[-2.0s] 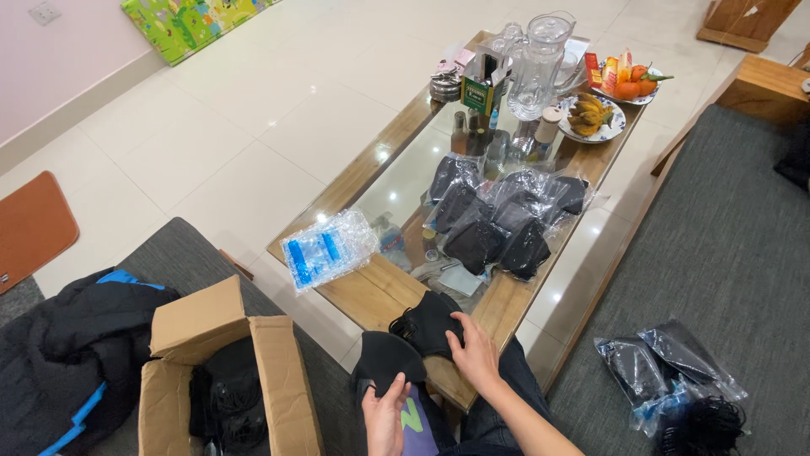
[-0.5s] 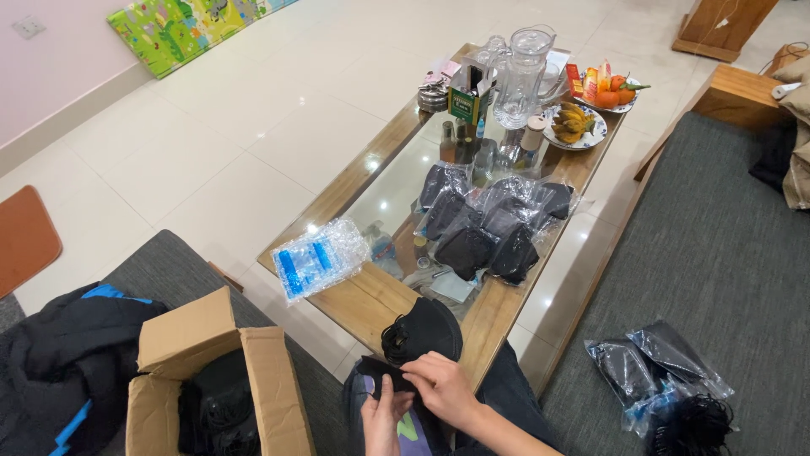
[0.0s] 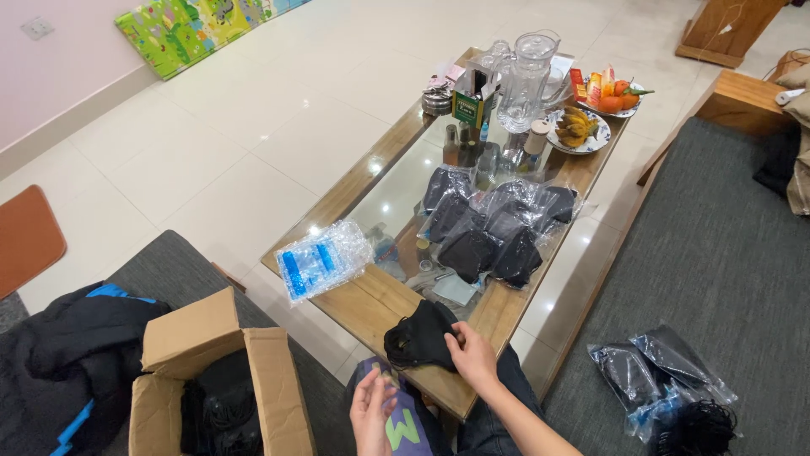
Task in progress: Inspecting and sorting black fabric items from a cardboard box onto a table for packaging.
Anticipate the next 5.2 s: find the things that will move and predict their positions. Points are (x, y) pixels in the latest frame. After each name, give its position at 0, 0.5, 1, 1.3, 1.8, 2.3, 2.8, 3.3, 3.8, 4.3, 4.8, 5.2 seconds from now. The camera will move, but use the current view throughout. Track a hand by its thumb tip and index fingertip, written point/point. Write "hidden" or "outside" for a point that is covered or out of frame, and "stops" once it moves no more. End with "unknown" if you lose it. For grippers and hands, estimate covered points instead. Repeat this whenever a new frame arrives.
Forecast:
stack of black face masks: (419, 338) (424, 335) (430, 336) (431, 335) (437, 342) (439, 338) (441, 338) (441, 341) (445, 341) (430, 355) (426, 356) (430, 349)
left hand: (379, 382)/(379, 372) (396, 376)/(395, 361) (421, 363)/(398, 323) (415, 356)/(409, 312) (426, 362)/(423, 319) (426, 360)/(436, 328) (430, 359)/(434, 319) (429, 357)/(435, 325) (435, 364)/(442, 325) (417, 349)/(400, 335) (406, 350)/(422, 346) (413, 339)/(409, 332)
right hand: (450, 338)/(453, 333) (443, 349)/(463, 312) (440, 356)/(449, 329) (445, 355)/(443, 327) (445, 362)/(445, 328) (451, 353)/(446, 325) (456, 352)/(449, 324) (455, 354)/(449, 328) (455, 354)/(450, 328) (447, 365)/(434, 346) (439, 366)/(440, 327) (445, 357)/(437, 347)

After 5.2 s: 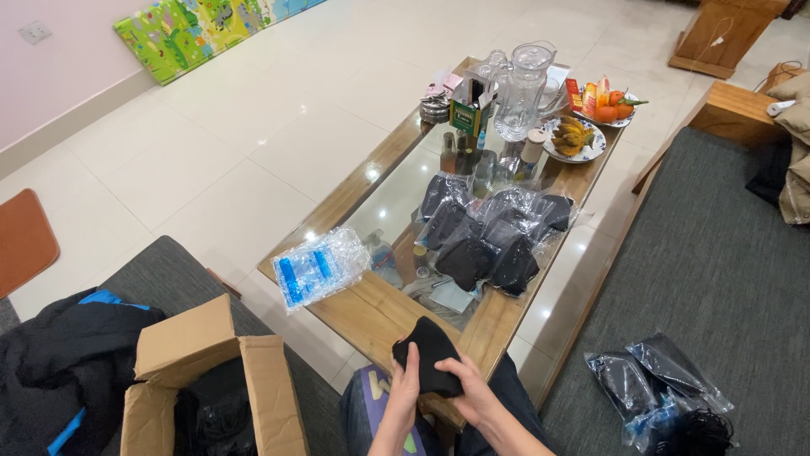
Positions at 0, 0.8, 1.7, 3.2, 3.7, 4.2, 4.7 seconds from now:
stack of black face masks: (429, 357) (443, 351) (442, 354) (457, 339) (465, 333) (443, 348) (441, 353)
clear plastic bag with blue print: (320, 267) (320, 267) (318, 260) (399, 326) (399, 330) (399, 324) (397, 322)
left hand: (411, 347)/(407, 340) (364, 280)/(358, 274) (310, 265)/(308, 263) (410, 338)/(409, 334) (406, 345)/(415, 335) (413, 350)/(415, 330) (412, 345)/(411, 322)
right hand: (444, 365)/(435, 355) (458, 358)/(452, 350) (457, 360)/(451, 355) (472, 347)/(462, 333) (479, 341)/(473, 330) (451, 358)/(449, 336) (451, 364)/(450, 336)

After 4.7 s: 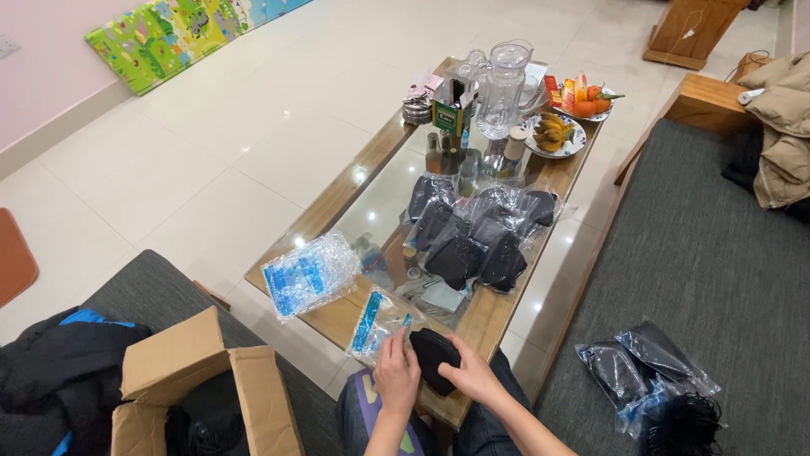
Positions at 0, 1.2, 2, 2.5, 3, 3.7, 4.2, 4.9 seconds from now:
stack of black face masks: (435, 358) (435, 354) (435, 342) (435, 364) (422, 360) (421, 372) (411, 387) (420, 359)
clear plastic bag with blue print: (390, 329) (392, 332) (403, 328) (406, 343) (396, 351) (411, 373) (409, 391) (419, 362)
left hand: (406, 352)/(403, 328) (414, 348)/(412, 344) (436, 367)/(432, 354) (393, 364)/(384, 338) (394, 366)/(398, 359) (362, 379)/(378, 350) (399, 384)/(406, 373) (417, 382)/(391, 329)
right hand: (446, 369)/(444, 340) (442, 364)/(437, 335) (443, 348)/(436, 329) (443, 356)/(431, 343) (442, 362)/(430, 341) (447, 364)/(431, 339) (427, 361)/(424, 338) (434, 375)/(423, 333)

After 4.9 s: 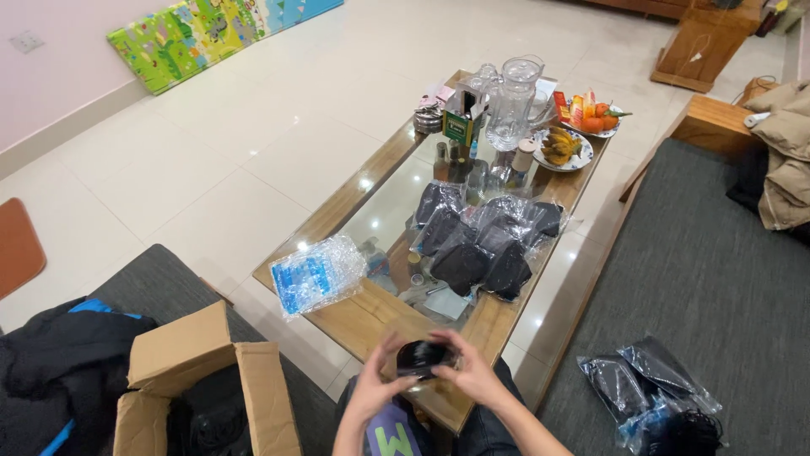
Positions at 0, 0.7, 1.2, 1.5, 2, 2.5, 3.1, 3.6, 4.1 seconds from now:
stack of black face masks: (424, 358) (431, 355) (434, 356) (435, 355) (436, 356) (435, 357) (439, 354) (439, 326) (482, 225)
clear plastic bag with blue print: (423, 361) (428, 357) (431, 358) (432, 358) (434, 358) (431, 358) (435, 356) (439, 326) (482, 225)
left hand: (420, 381)/(396, 329) (414, 370)/(411, 341) (410, 365)/(408, 357) (417, 369)/(414, 333) (410, 360)/(414, 348) (416, 372)/(415, 338) (411, 360)/(412, 353) (383, 377)/(374, 360) (377, 400)/(376, 393)
right hand: (437, 374)/(428, 333) (439, 367)/(435, 335) (439, 367)/(434, 341) (442, 367)/(436, 341) (439, 366)/(436, 343) (440, 365)/(437, 344) (441, 369)/(441, 334) (454, 334)/(454, 313) (495, 224)/(506, 227)

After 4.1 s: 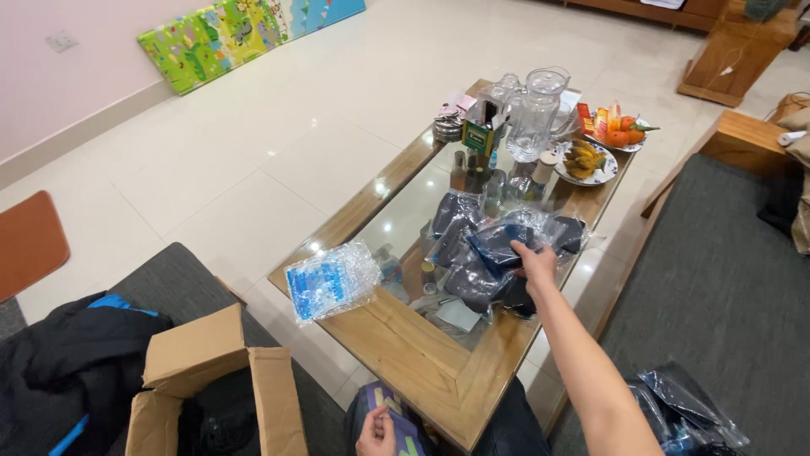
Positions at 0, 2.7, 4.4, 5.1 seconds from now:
stack of black face masks: hidden (221, 411) (276, 362) (444, 363)
left hand: (387, 415)/(386, 407) (217, 399)/(182, 430) (312, 385)/(288, 366) (432, 381)/(428, 348)
right hand: (516, 242)/(527, 245) (424, 429)/(416, 428) (416, 408)/(419, 368) (447, 377)/(451, 349)

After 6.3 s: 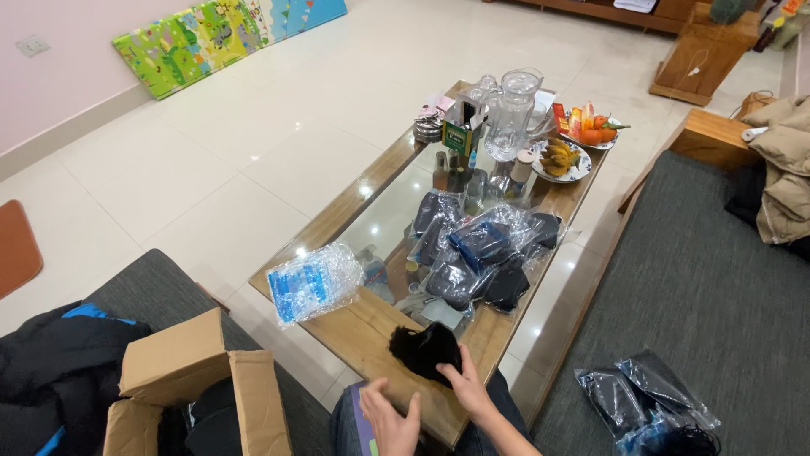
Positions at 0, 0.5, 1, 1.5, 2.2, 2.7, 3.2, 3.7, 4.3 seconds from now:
stack of black face masks: (427, 350) (406, 374) (391, 375) (391, 378) (388, 386) (351, 382) (370, 391) (386, 387) (393, 384)
black face mask: hidden hidden hidden hidden (411, 356) (434, 342) (441, 359) (447, 354) (447, 354)
left hand: (419, 399)/(391, 380) (424, 413)/(422, 378) (404, 387)/(412, 382) (405, 389)/(412, 385) (410, 397)/(415, 389) (363, 397)/(370, 390) (382, 404)/(390, 397) (399, 402)/(404, 393) (412, 403)/(412, 391)
right hand: (442, 366)/(455, 347) (429, 379)/(424, 361) (422, 389)/(429, 353) (421, 395)/(422, 361) (424, 386)/(422, 375) (449, 360)/(448, 356) (456, 373)/(474, 360) (454, 372)/(464, 353) (423, 392)/(425, 359)

